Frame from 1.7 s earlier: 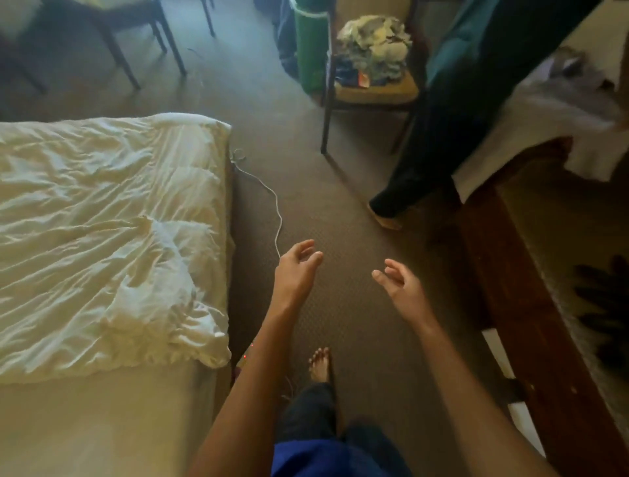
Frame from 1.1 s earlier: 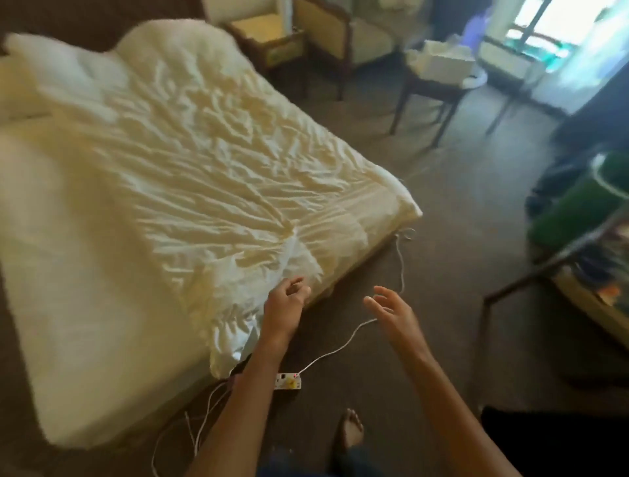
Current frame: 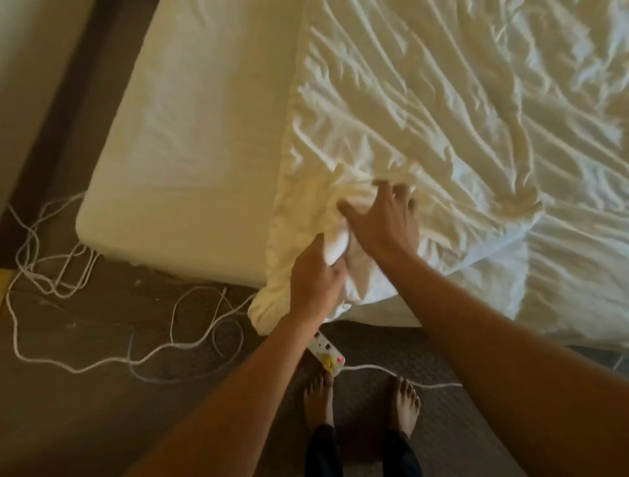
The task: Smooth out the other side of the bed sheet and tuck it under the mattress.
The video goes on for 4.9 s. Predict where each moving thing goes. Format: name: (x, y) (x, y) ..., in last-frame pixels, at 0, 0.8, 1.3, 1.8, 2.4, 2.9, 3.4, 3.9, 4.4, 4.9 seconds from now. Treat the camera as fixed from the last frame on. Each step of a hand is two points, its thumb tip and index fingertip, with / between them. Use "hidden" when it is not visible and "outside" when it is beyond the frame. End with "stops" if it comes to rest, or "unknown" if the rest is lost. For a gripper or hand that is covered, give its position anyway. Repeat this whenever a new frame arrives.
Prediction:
white duvet: (447, 143) (515, 226) (513, 244) (493, 251) (513, 234) (468, 74) stops
left hand: (339, 256)/(331, 243) (383, 370)/(397, 355) (301, 316)/(285, 306) (279, 332)/(258, 321) (339, 291)/(322, 258) (471, 369)/(460, 351) outside unknown
right hand: (341, 199)/(377, 178) (468, 329)/(503, 329) (482, 338)/(489, 332) (486, 360)/(507, 362) (447, 302)/(469, 274) outside/(623, 352) outside unknown

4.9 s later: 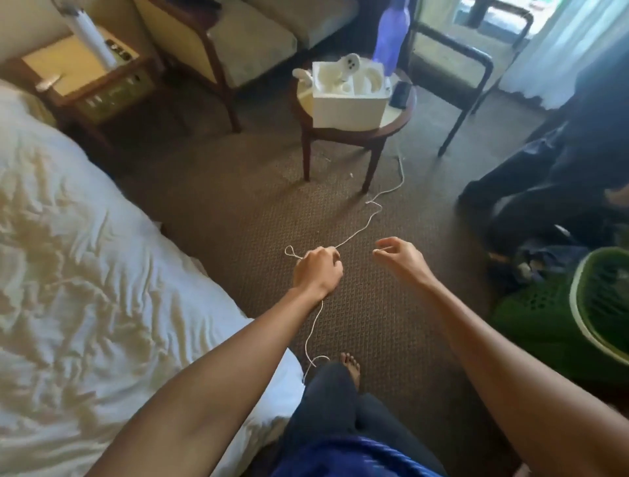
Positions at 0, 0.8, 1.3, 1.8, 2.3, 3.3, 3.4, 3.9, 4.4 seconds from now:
white duvet: (93, 315) (93, 315) (93, 315) (93, 315) (93, 315) outside outside outside outside
left hand: (338, 260)/(337, 257) (107, 176)/(109, 178) (31, 120)/(34, 124) outside outside (9, 88)/outside outside outside outside
right hand: (375, 253)/(375, 245) (127, 151)/(130, 145) (37, 89)/(43, 90) outside outside outside outside outside outside

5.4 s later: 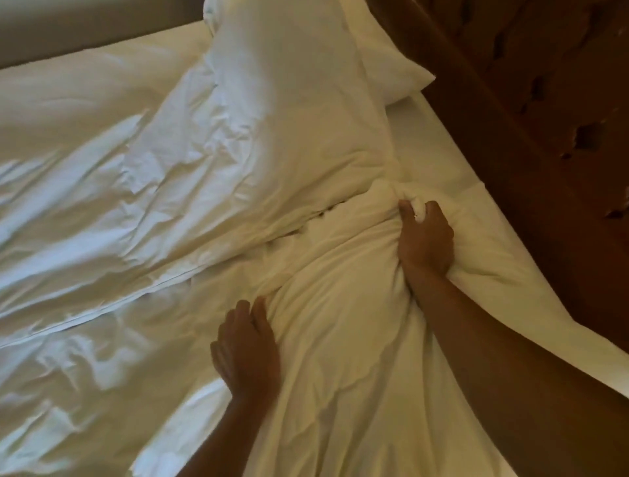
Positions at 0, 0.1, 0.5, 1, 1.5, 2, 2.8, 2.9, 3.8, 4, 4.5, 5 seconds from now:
white duvet: (265, 270) (269, 267) (288, 240) (312, 232) (289, 245) (193, 288) (71, 374) (70, 367) (107, 304) (108, 308) outside outside
left hand: (259, 302)/(256, 319) (244, 275)/(241, 289) (240, 175)/(234, 189) (272, 181)/(265, 191) (269, 197)/(258, 194) (193, 317)/(186, 305) outside outside (47, 286)/(42, 288) (60, 294)/(54, 284) outside outside
right hand: (410, 200)/(420, 213) (409, 189)/(420, 202) (419, 146)/(429, 161) (410, 158)/(422, 166) (384, 164)/(394, 150) (239, 270)/(234, 264) (97, 356)/(103, 345) (87, 336)/(96, 326) (116, 268)/(131, 253) (102, 278)/(126, 255) (41, 382)/(39, 364) outside

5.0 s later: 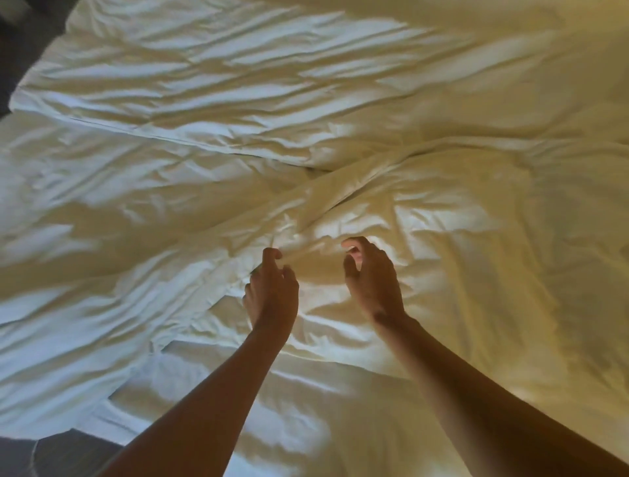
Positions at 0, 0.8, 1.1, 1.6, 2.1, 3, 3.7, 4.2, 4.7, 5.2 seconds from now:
white duvet: (310, 202) (222, 190) (233, 173) (244, 148) (260, 145) (188, 152) (126, 177) (77, 136) (80, 123) (100, 109)
left hand: (282, 265)/(280, 253) (225, 259)/(205, 224) (196, 200)/(191, 167) (214, 139)/(204, 110) (236, 125)/(226, 101) (164, 180)/(172, 173) (77, 270)/(79, 254) outside/(3, 187) outside (5, 50)/(25, 50)
right hand: (350, 258)/(343, 245) (274, 203)/(272, 192) (267, 172)/(274, 168) (264, 136)/(275, 119) (271, 129)/(289, 105) (208, 174)/(207, 159) (89, 242)/(106, 245) (37, 179)/(49, 170) (54, 120)/(61, 121) (76, 71)/(86, 65)

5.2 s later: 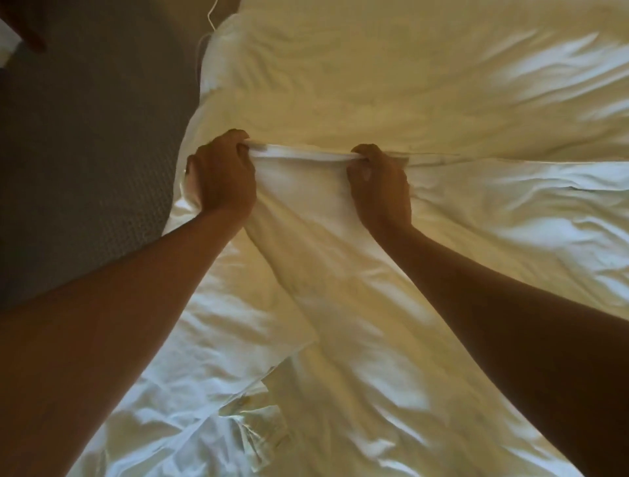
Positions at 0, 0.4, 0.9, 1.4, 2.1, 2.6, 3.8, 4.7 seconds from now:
white duvet: (413, 216) (396, 210) (383, 242) (333, 273) (238, 271) (213, 254) (318, 206) (307, 216)
left hand: (234, 144)/(245, 136) (268, 181)/(263, 157) (274, 228)/(282, 213) (221, 395)/(193, 334) (70, 298)/(86, 272) (28, 235)/(43, 233) (160, 199)/(176, 179) (119, 179)/(137, 175)
right hand: (357, 164)/(354, 150) (336, 193)/(361, 171) (315, 230)/(311, 232) (251, 335)/(267, 320) (102, 296)/(93, 318) (86, 328)/(77, 332) (114, 401)/(140, 453) (41, 439)/(34, 441)

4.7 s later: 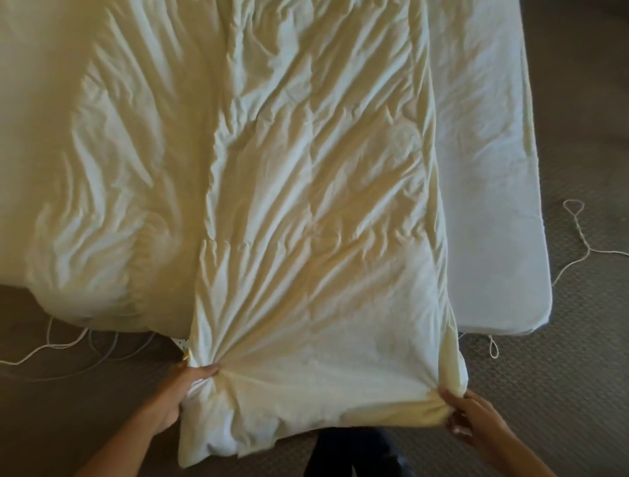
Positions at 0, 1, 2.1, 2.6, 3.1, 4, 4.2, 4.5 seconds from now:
white duvet: (270, 197) (265, 178) (282, 110) (290, 77) (291, 61) outside stops
left hand: (224, 373)/(216, 367) (205, 219)/(200, 228) (208, 95)/(209, 116) (212, 53)/(207, 69) (210, 38)/(200, 55) outside outside outside
right hand: (440, 399)/(442, 409) (422, 212)/(445, 214) (427, 105)/(434, 119) (432, 58)/(435, 74) (431, 38)/(439, 51) outside outside outside

